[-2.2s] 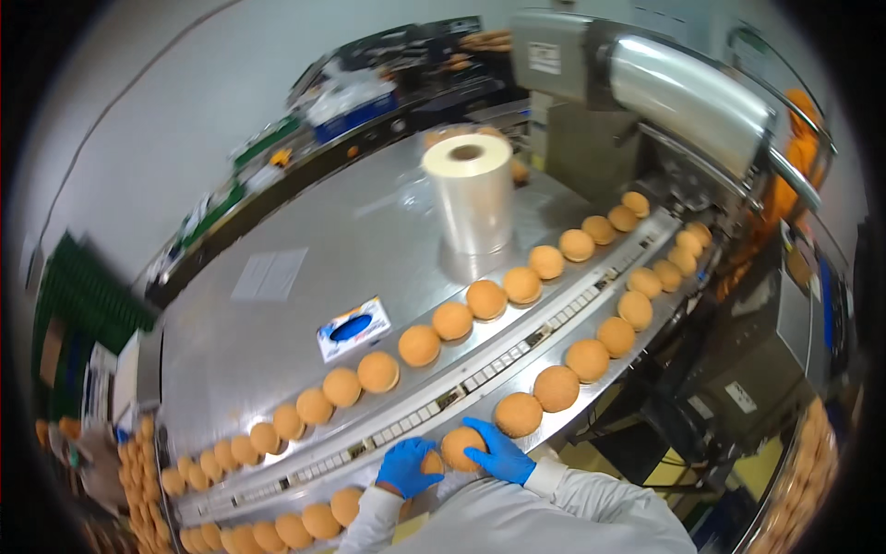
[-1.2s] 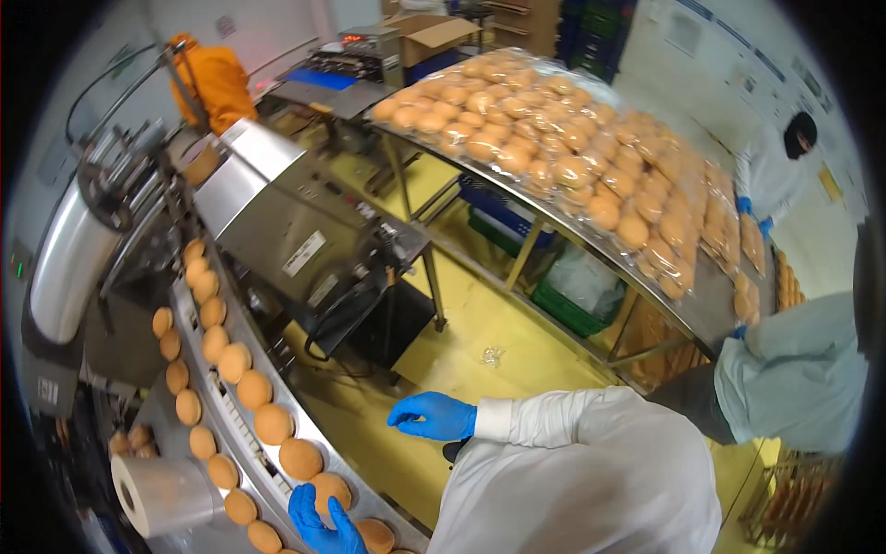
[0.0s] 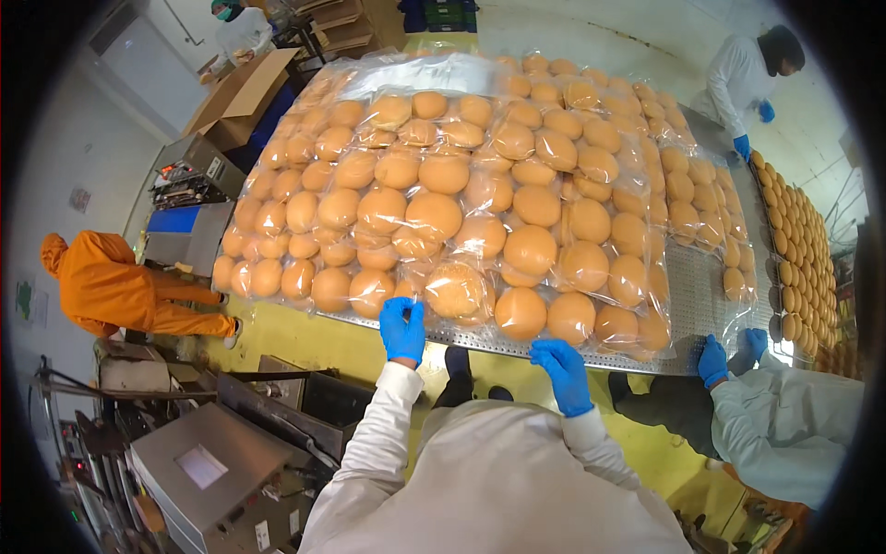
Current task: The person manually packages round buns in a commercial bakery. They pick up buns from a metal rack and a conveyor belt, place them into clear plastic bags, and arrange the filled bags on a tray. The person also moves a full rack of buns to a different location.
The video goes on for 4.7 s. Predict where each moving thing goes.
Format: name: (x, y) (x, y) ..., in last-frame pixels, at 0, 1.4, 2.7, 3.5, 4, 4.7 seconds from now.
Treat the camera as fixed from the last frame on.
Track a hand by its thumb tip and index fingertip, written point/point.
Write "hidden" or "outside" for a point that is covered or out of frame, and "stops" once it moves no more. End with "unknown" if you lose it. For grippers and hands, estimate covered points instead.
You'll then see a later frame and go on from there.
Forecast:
bun in clear wrapper: (455, 289) (489, 290) (515, 325) (645, 323) (679, 347) (693, 349)
left hand: (418, 307)/(413, 307) (479, 260)/(485, 259) (483, 315)/(494, 306) (627, 334)/(635, 319) (658, 340)/(655, 331) (666, 374)/(666, 365)
right hand: (543, 356)/(538, 348) (535, 276)/(542, 268) (521, 308)/(517, 299) (657, 326)/(662, 311) (687, 335)/(688, 325) (707, 376)/(708, 368)

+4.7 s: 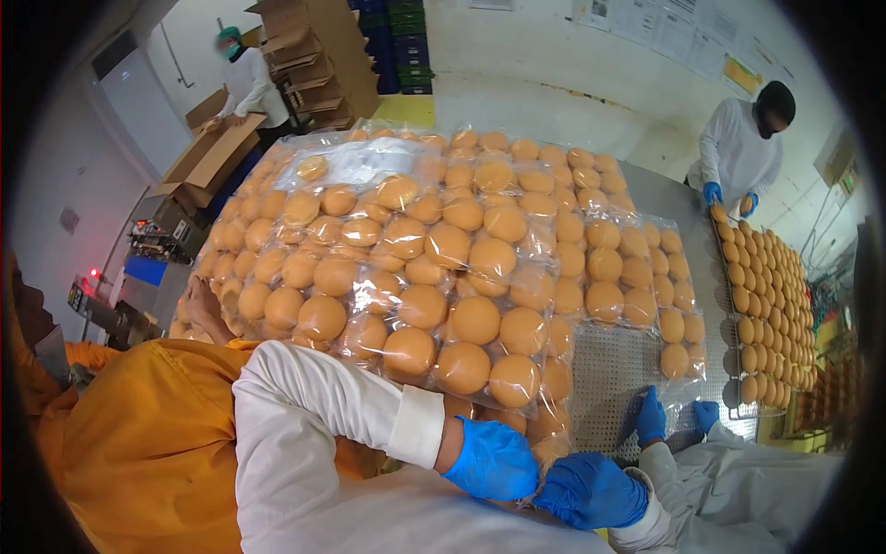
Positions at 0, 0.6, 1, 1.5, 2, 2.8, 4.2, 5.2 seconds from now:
bun in clear wrapper: (545, 468) (554, 463) (541, 462) (514, 465) (508, 473) (498, 460) (495, 423) (488, 422)
left hand: (506, 492)/(510, 481) (533, 460)/(536, 449) (543, 452)/(544, 440) (502, 452)/(510, 437) (488, 460)/(489, 441) (476, 445)/(481, 429) (487, 405)/(479, 404) (483, 399)/(488, 384)
right hand: (549, 502)/(547, 495) (567, 492)/(585, 466) (558, 462)/(568, 457) (525, 455)/(536, 447) (503, 465)/(510, 455) (497, 444)/(508, 438) (504, 415)/(513, 404) (509, 415)/(510, 412)

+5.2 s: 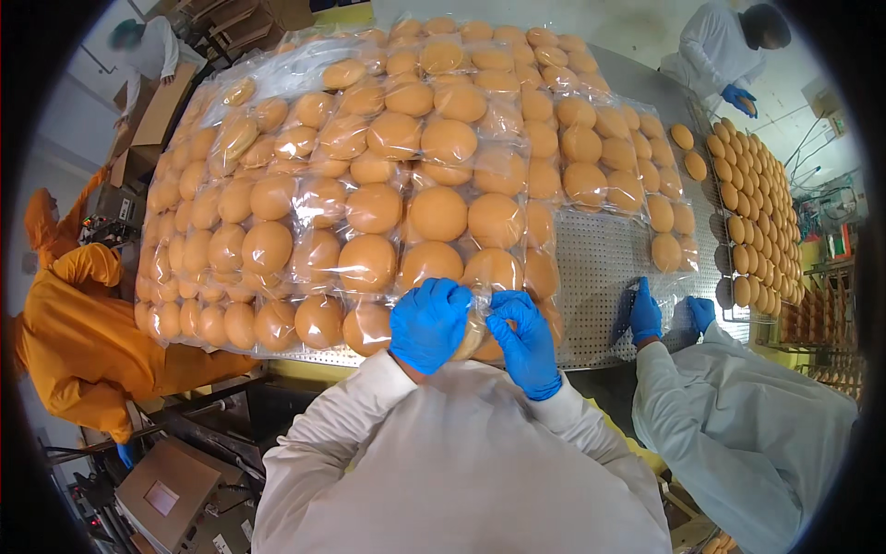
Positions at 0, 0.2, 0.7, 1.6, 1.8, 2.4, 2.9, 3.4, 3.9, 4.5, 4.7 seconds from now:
bun in clear wrapper: (468, 334) (466, 337) (473, 361) (354, 285) (346, 286) (495, 446) (518, 508) outside hidden hidden hidden
bun in clear wrapper: (235, 138) (235, 138) (235, 138) (336, 184) (326, 221) (558, 400) (529, 524) hidden hidden hidden hidden
bun in clear wrapper: (238, 93) (238, 93) (238, 93) (238, 93) (238, 93) hidden hidden hidden (533, 442) (525, 417) (496, 382)
left hand: (458, 307)/(462, 288) (455, 301)/(455, 301) (460, 310)/(476, 287) (311, 246)/(341, 198) (279, 146)/(297, 120) (400, 164)/(412, 147) (522, 353)/(535, 338) (585, 429)/(588, 416) (550, 451)/(554, 439) (447, 96)/(443, 75) (439, 46)/(410, 25)
right hand: (492, 323)/(493, 319) (499, 331)/(496, 325) (511, 336)/(477, 313) (382, 249)/(371, 243) (373, 250)/(362, 241) (546, 449)/(543, 425) (529, 531)/(528, 525) outside (574, 511)/(596, 467) (552, 429)/(544, 400) (530, 401)/(525, 371)

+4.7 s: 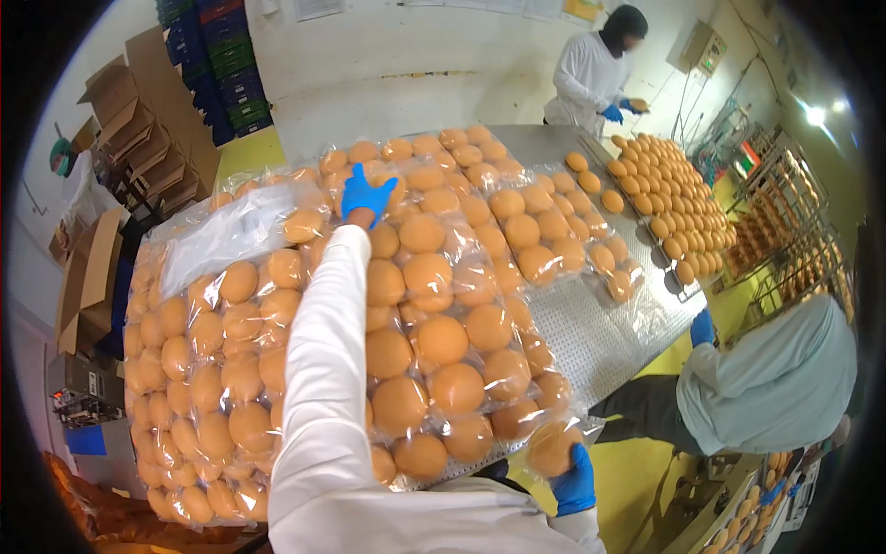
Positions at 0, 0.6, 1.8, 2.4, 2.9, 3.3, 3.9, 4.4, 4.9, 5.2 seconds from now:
bun in clear wrapper: (552, 447) (526, 429) (550, 454) (593, 535) outside outside (743, 524) (787, 487) stops
bun in clear wrapper: (383, 184) (347, 165) (314, 214) (569, 489) outside (655, 546) (741, 529) (786, 485) stops
bun in clear wrapper: (303, 224) (303, 224) (281, 207) (588, 452) (682, 551) (721, 505) (756, 485) (763, 476) (773, 465) (775, 468)
left hand: (391, 183)/(357, 165) (350, 177)/(328, 169) (268, 195)/(270, 194) (579, 456)/(584, 434) outside/(687, 545) (721, 519)/(731, 493) (770, 477)/(763, 474) (770, 474)/(768, 468) (783, 463)/(782, 463) (785, 466)/(781, 473)
right hand: (579, 448)/(561, 430) (547, 423)/(535, 412) (576, 455)/(567, 437) (635, 545)/(624, 521) outside outside (772, 528)/(772, 521) (770, 484)/(768, 481) (780, 475)/(779, 474) (781, 482)/(777, 481)

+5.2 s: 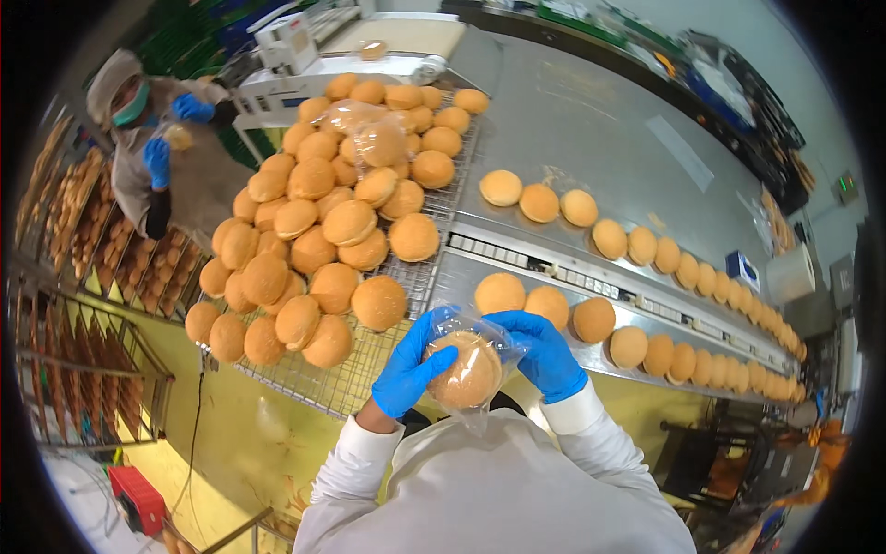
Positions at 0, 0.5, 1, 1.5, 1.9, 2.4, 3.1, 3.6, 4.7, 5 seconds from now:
bun in clear wrapper: (464, 368) (540, 361) (523, 355) (537, 339) (548, 300) (531, 272) (537, 258) (546, 293) (557, 344) (556, 338)
left hand: (455, 352)/(451, 312) (544, 348)/(540, 310) (522, 329)/(514, 297) (543, 311)/(538, 280) (570, 307)/(563, 283) (525, 292)/(535, 280) (508, 272)/(508, 246) (528, 283)/(529, 266) (547, 374)/(546, 366) (520, 353)/(529, 346)
right hand: (512, 331)/(487, 321) (573, 336)/(568, 321) (559, 336)/(549, 316) (565, 310)/(558, 303) (558, 278)/(553, 276) (546, 262)/(545, 265) (562, 237)/(559, 247) (566, 258)/(561, 265) (585, 365)/(586, 359) (593, 345)/(590, 324)

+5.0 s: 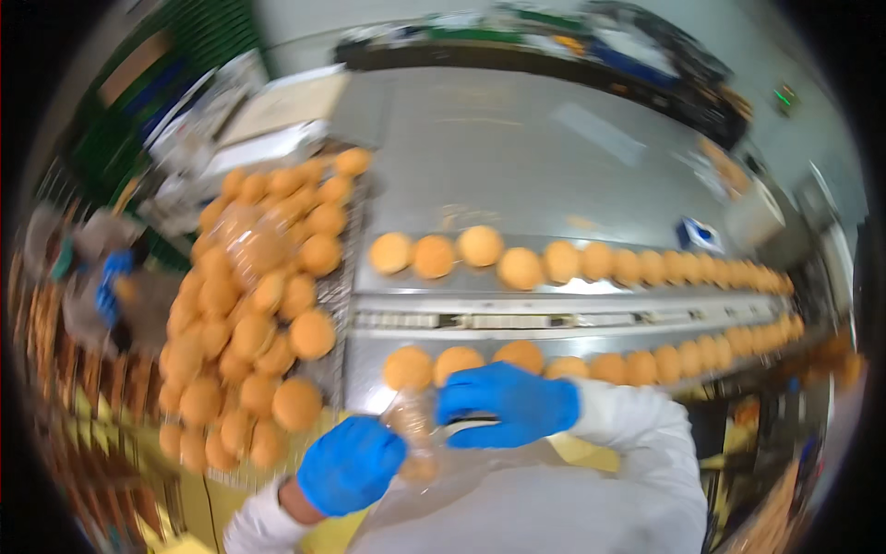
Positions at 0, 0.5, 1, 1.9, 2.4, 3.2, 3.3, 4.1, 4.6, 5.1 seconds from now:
bun in clear wrapper: (417, 443) (459, 433) (463, 426) (454, 430) (459, 427) (465, 390) (464, 398) (473, 439) (455, 411) (443, 381)
left hand: (389, 462)/(393, 456) (475, 433)/(464, 409) (473, 402)/(465, 383) (454, 418)/(456, 391) (465, 401)/(445, 381) (467, 403)/(448, 380) (467, 408)/(450, 385) (475, 489)/(459, 476) (397, 432)/(392, 438) (395, 371)/(422, 352)
right hand: (458, 444)/(451, 422) (461, 420)/(468, 416) (472, 396)/(479, 390) (459, 400)/(463, 394) (455, 397)/(459, 385) (488, 377)/(492, 373) (483, 391)/(486, 386) (524, 460)/(520, 455) (534, 385)/(529, 372) (517, 339)/(495, 334)

